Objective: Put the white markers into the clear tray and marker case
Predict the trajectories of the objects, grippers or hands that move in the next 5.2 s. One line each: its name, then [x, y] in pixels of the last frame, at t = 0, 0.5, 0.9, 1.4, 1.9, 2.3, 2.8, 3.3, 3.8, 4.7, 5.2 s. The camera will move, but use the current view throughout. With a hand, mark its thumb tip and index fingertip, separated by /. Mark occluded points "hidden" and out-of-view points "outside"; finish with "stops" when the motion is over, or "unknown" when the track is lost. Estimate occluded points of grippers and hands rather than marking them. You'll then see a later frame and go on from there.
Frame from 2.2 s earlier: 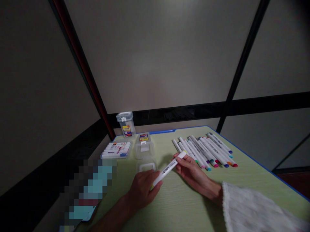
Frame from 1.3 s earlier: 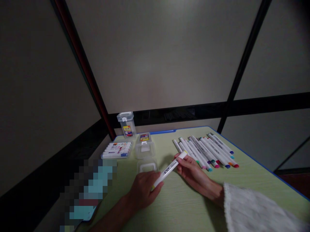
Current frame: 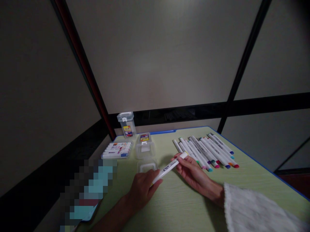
white marker with yellow ends: [169, 168] [170, 167] [169, 169] [169, 166] [170, 166] [171, 166] [172, 167] [172, 167] [172, 169] [162, 170] [154, 177]
left hand: [160, 181]/[161, 173] [159, 181]/[164, 175] [160, 183]/[164, 173] [158, 177]/[161, 169] [158, 178]/[162, 169] [160, 181]/[164, 169] [161, 183]/[163, 173] [162, 184]/[162, 175] [162, 184]/[164, 174] [150, 183]/[152, 174] [141, 187]/[142, 182]
right hand: [178, 158]/[177, 157] [177, 158]/[177, 158] [177, 158]/[176, 159] [178, 160]/[177, 158] [178, 160]/[177, 158] [178, 164]/[177, 157] [179, 160]/[179, 157] [179, 158]/[179, 159] [179, 159]/[180, 157] [167, 176]/[166, 176] [163, 196]/[156, 185]

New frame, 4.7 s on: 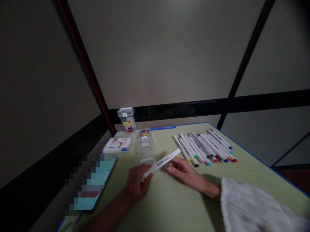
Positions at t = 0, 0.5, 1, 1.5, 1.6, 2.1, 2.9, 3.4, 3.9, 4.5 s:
white marker with yellow ends: [162, 162] [153, 169] [145, 166] [147, 165] [148, 165] [150, 161] [152, 156] [152, 153] stops
clear plastic marker case with open lid: [145, 144] [145, 144] [147, 147] [148, 150] stops
left hand: [150, 175]/[152, 166] [141, 178]/[142, 173] [140, 172]/[140, 174] unknown
right hand: [167, 169]/[165, 169] [163, 188]/[155, 178] [164, 187]/[157, 180] [165, 191]/[159, 189] [164, 191]/[159, 190] [164, 192]/[159, 191] [164, 191]/[160, 193] stops

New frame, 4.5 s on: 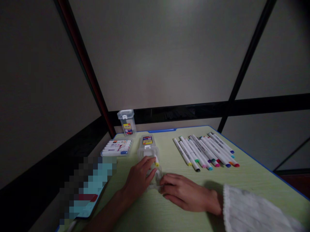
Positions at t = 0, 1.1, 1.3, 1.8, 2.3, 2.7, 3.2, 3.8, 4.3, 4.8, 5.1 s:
white marker with yellow ends: [182, 151] [182, 151] [182, 151] [182, 151] [182, 151] [182, 151] [181, 150] [179, 149] [177, 149] [168, 150] [168, 150]
white marker with black ends: [188, 155] [188, 155] [188, 155] [188, 155] [188, 155] [188, 155] [188, 155] [183, 147] stops
right hand: [166, 199]/[162, 199] [165, 197]/[163, 199] [166, 197]/[163, 199] [168, 189]/[167, 193] [173, 177]/[172, 181] [187, 163]/[180, 160] [188, 162]/[182, 161] [182, 161]/[179, 162] [181, 160]/[176, 161] [179, 161]/[172, 160] [180, 161]/[171, 158]

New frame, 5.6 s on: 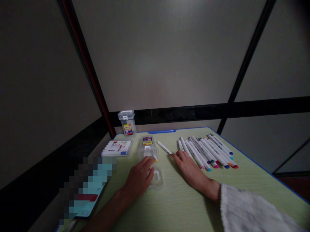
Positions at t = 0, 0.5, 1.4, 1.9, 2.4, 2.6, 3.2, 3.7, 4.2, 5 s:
white marker with black ends: [181, 147] [179, 147] [171, 143] [161, 153] [155, 161] [154, 162] [150, 162] [146, 160] [148, 158] [161, 164]
left hand: [152, 169]/[157, 162] [152, 169]/[157, 162] [150, 169]/[156, 162] [153, 174]/[157, 159] [157, 178]/[165, 163] [157, 180]/[164, 164] [154, 179]/[159, 168] [154, 175]/[155, 168] [152, 175]/[157, 170] [157, 176]/[160, 166]
right hand: [180, 162]/[171, 156] [179, 162]/[169, 157] [178, 167]/[167, 166] [171, 185]/[164, 184] [168, 196]/[162, 197] [166, 197]/[161, 198] [164, 205]/[158, 204] [165, 209]/[158, 207] [167, 204]/[160, 203] [173, 183]/[169, 170]

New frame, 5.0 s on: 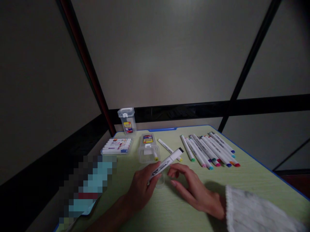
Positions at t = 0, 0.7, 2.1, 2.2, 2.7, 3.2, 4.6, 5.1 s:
white marker with black ends: [165, 164] [169, 170] [167, 162] [167, 162] [167, 161] [165, 157] stops
left hand: [158, 175]/[161, 165] [162, 179]/[165, 171] [155, 165]/[157, 164] [155, 164]/[156, 164] [152, 159]/[154, 163] [152, 158]/[152, 158] [154, 160]/[157, 160] [153, 162]/[157, 160]
right hand: [174, 182]/[170, 168] [184, 159]/[190, 160] [185, 152]/[186, 159] [185, 153]/[185, 159] [184, 153]/[184, 159] [184, 151]/[183, 155] [186, 150]/[180, 156] [186, 150]/[180, 157]

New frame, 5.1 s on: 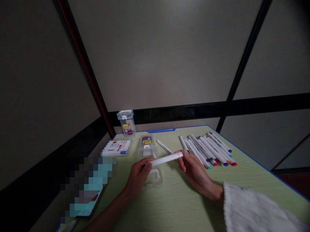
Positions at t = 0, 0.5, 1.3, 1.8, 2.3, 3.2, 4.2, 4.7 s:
white marker with black ends: [165, 159] [165, 159] [169, 161] [168, 160] [169, 160] [168, 162] [165, 162] [163, 167]
left hand: [152, 162]/[156, 161] [152, 161]/[155, 163] [152, 162]/[157, 166] [156, 167]/[160, 164] [153, 165]/[158, 162] [154, 166]/[157, 163] [153, 170]/[156, 167] [155, 173]/[155, 168]
right hand: [183, 150]/[178, 157] [183, 151]/[178, 158] [179, 154]/[175, 157] [181, 153]/[174, 159] [179, 154]/[175, 158] [177, 156]/[176, 158] [178, 155]/[178, 158] [178, 158]/[179, 158]

